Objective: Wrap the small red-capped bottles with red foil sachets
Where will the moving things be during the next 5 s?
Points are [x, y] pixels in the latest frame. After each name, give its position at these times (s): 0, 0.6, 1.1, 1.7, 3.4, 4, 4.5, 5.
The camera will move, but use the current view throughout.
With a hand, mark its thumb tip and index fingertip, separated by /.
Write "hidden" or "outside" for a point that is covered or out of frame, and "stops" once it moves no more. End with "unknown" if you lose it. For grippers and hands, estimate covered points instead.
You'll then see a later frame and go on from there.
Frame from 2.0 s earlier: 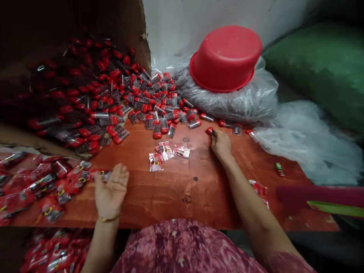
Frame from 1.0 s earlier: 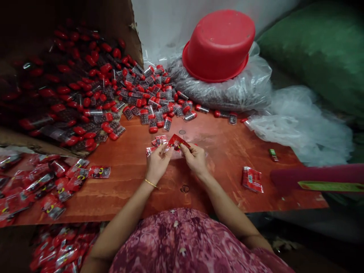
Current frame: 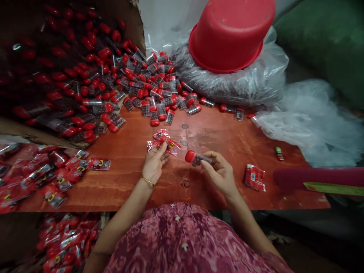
small red-capped bottle: [196, 159] [189, 158] [185, 160] [187, 163] [176, 162] [190, 160] [201, 159] [189, 159]
red foil sachet: [172, 147] [176, 151] [168, 146] [168, 153] [167, 149] [178, 145] [188, 141] [176, 146]
left hand: [169, 142]/[166, 147] [173, 147]/[171, 147] [172, 146]/[168, 147] [170, 146]/[168, 151] [177, 153]/[177, 158] unknown
right hand: [201, 161]/[202, 156] [194, 160]/[196, 156] [188, 162]/[190, 157] [192, 166]/[193, 161] [186, 165]/[183, 165] unknown

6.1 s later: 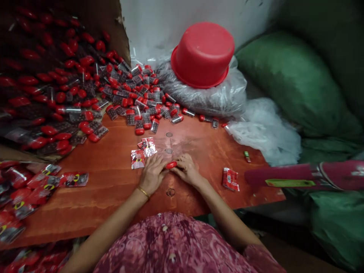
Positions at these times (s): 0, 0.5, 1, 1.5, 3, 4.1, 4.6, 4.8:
small red-capped bottle: [205, 118] [202, 118] [166, 138] [165, 137] [165, 137] [164, 161] [165, 157] [162, 155]
small red-capped bottle: [215, 124] [197, 129] [176, 134] [177, 138] stops
red foil sachet: hidden [151, 147] [151, 147] [151, 151] [147, 149] [154, 155] [152, 148] [147, 148]
right hand: [169, 169]/[168, 167] [201, 116]/[208, 118] [165, 140]/[172, 131] [168, 152]/[166, 145] [156, 147]/[152, 149] [166, 164]/[166, 161] [164, 158]/[164, 154] [160, 158]/[161, 153]

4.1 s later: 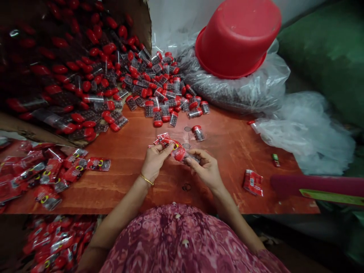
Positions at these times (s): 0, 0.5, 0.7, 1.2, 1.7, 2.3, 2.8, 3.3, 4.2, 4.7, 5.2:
small red-capped bottle: [185, 156] [187, 152] [185, 150] [178, 149] [168, 151] [161, 155] [101, 149] stops
red foil sachet: [176, 149] [175, 141] [171, 141] [165, 140] [155, 143] [155, 150] [98, 149] stops
red foil sachet: hidden hidden hidden hidden hidden [165, 142] [165, 142] [167, 140] [183, 134] [176, 133] [172, 137]
left hand: [178, 145]/[176, 147] [182, 146]/[180, 146] [181, 144]/[180, 146] [176, 143]/[175, 142] [172, 143]/[173, 142] [173, 156]/[174, 155] [101, 155]/[117, 150] [171, 143]/[165, 138] [170, 139]/[165, 143] [179, 135]/[177, 141] [173, 133]/[170, 139]
right hand: [186, 159]/[185, 156] [184, 152]/[184, 148] [180, 152]/[181, 147] [178, 154]/[177, 150] [171, 156]/[170, 152] [165, 163]/[173, 162] [168, 142]/[173, 133] [174, 142]/[172, 136] [189, 132]/[189, 144] [183, 136]/[179, 144] [194, 140]/[198, 139]

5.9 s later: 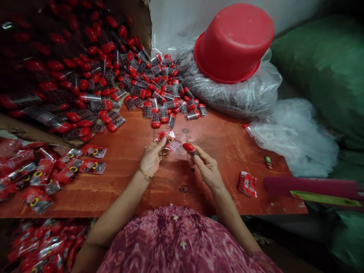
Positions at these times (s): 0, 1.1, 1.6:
small red-capped bottle: [192, 151] [183, 156] [176, 151]
left hand: [169, 137]/[168, 143] [183, 150]/[178, 148] [179, 145]/[176, 151]
right hand: [194, 157]/[189, 147] [186, 152]/[182, 154] [179, 149]/[177, 153]

